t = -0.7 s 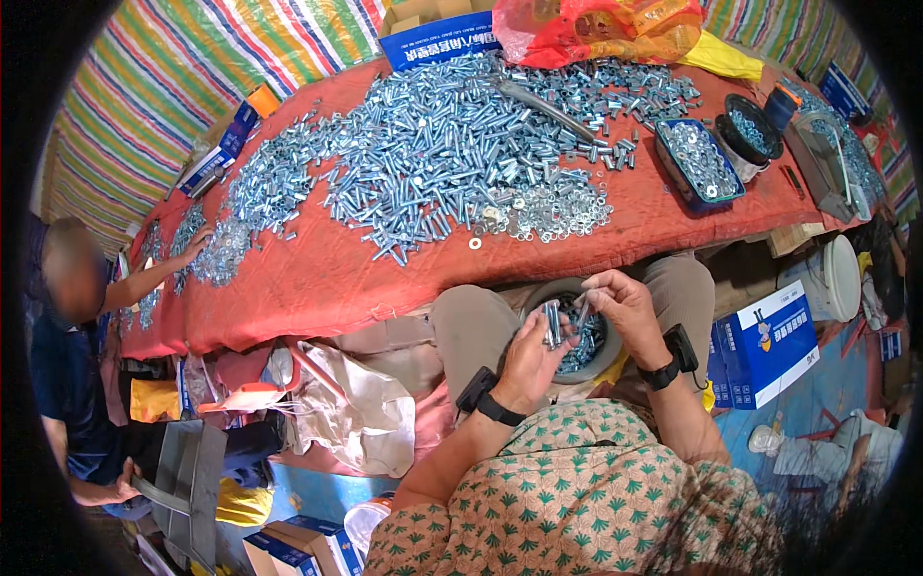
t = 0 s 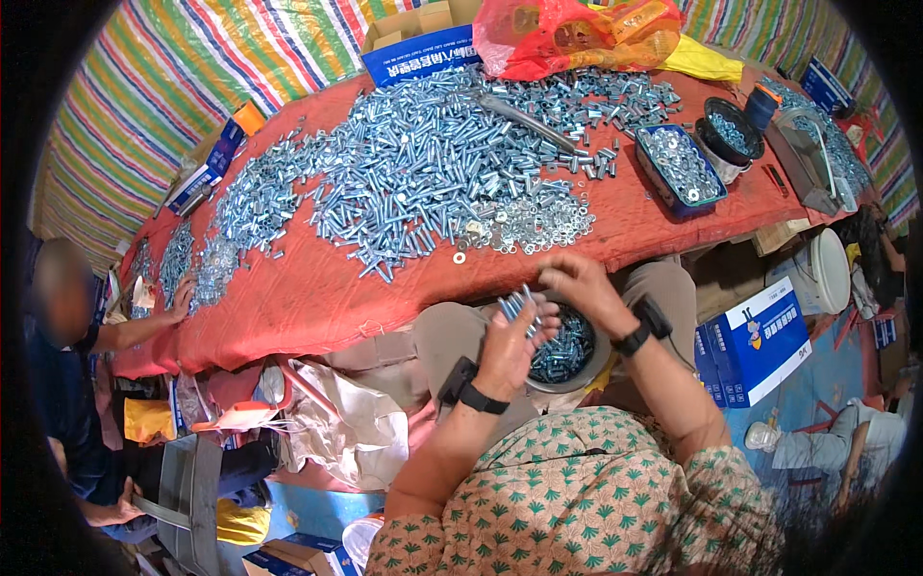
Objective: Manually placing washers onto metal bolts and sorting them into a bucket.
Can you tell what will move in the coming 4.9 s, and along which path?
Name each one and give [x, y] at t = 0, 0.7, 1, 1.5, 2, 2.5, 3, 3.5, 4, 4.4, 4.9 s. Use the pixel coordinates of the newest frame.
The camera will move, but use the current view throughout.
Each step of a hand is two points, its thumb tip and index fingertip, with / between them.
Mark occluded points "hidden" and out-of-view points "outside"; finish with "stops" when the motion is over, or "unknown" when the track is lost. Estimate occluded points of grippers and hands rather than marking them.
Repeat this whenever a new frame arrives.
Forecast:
bunch of metal bolts: [513, 310] [499, 272] [506, 276] [511, 283] [487, 276] [499, 272] [499, 269] [492, 273] [502, 278] stops
metal bolt: [529, 298] [518, 259] [528, 267] [535, 272] [510, 261] [520, 262] [520, 262] [513, 259] [521, 275] [522, 261] [529, 261]
flat metal washer: hidden [532, 232] [530, 253] hidden hidden hidden hidden hidden hidden hidden hidden
small spring washer: hidden hidden hidden hidden hidden hidden hidden [524, 238] [515, 261] hidden hidden
left hand: [527, 299]/[535, 295] [518, 268]/[521, 268] [526, 275]/[527, 274] [531, 286]/[529, 282] [508, 270]/[514, 275] [518, 265]/[523, 273] [516, 260]/[525, 265] [512, 265]/[520, 269] [523, 270]/[528, 272] [519, 265]/[527, 267] [525, 266]/[532, 274]
right hand: [548, 271]/[544, 270] [544, 234]/[537, 224] [552, 249]/[541, 243] [542, 270]/[529, 261] [528, 248]/[520, 233] [550, 224]/[540, 206] [538, 245]/[526, 220] [534, 238]/[527, 215] [531, 266]/[518, 244] [576, 215]/[570, 195] [575, 197]/[574, 177]

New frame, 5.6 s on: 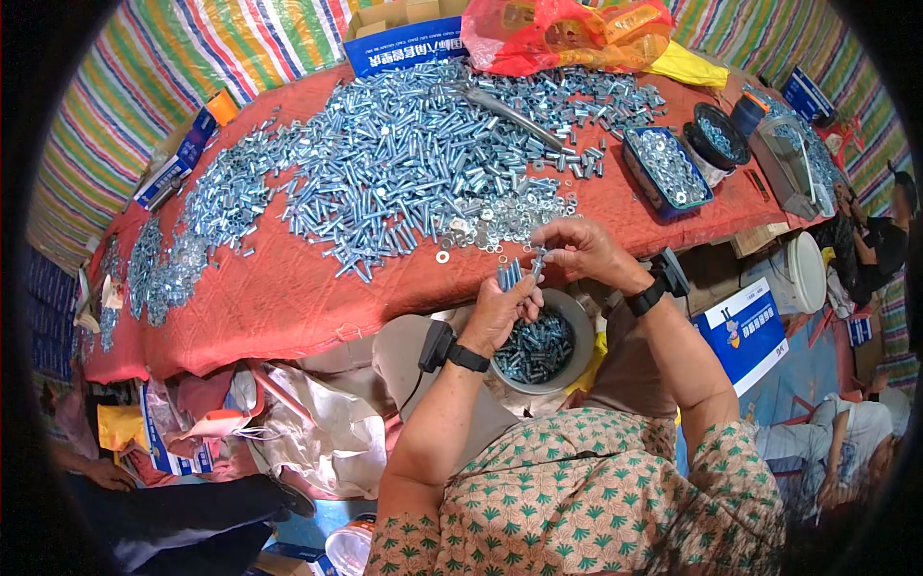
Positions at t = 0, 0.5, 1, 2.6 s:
bunch of metal bolts: [508, 275] [511, 280] [514, 285] [519, 291]
metal bolt: [537, 266] [539, 272] [546, 276] [549, 283]
small metal nut: [541, 253] [544, 264] [552, 266] [559, 273]
left hand: [529, 274]/[537, 280] [534, 279]/[539, 285] [536, 288]/[537, 291] [542, 294]/[543, 294]
right hand: [547, 257]/[535, 239] [550, 266]/[541, 258] [554, 275]/[532, 237] [551, 279]/[554, 232]

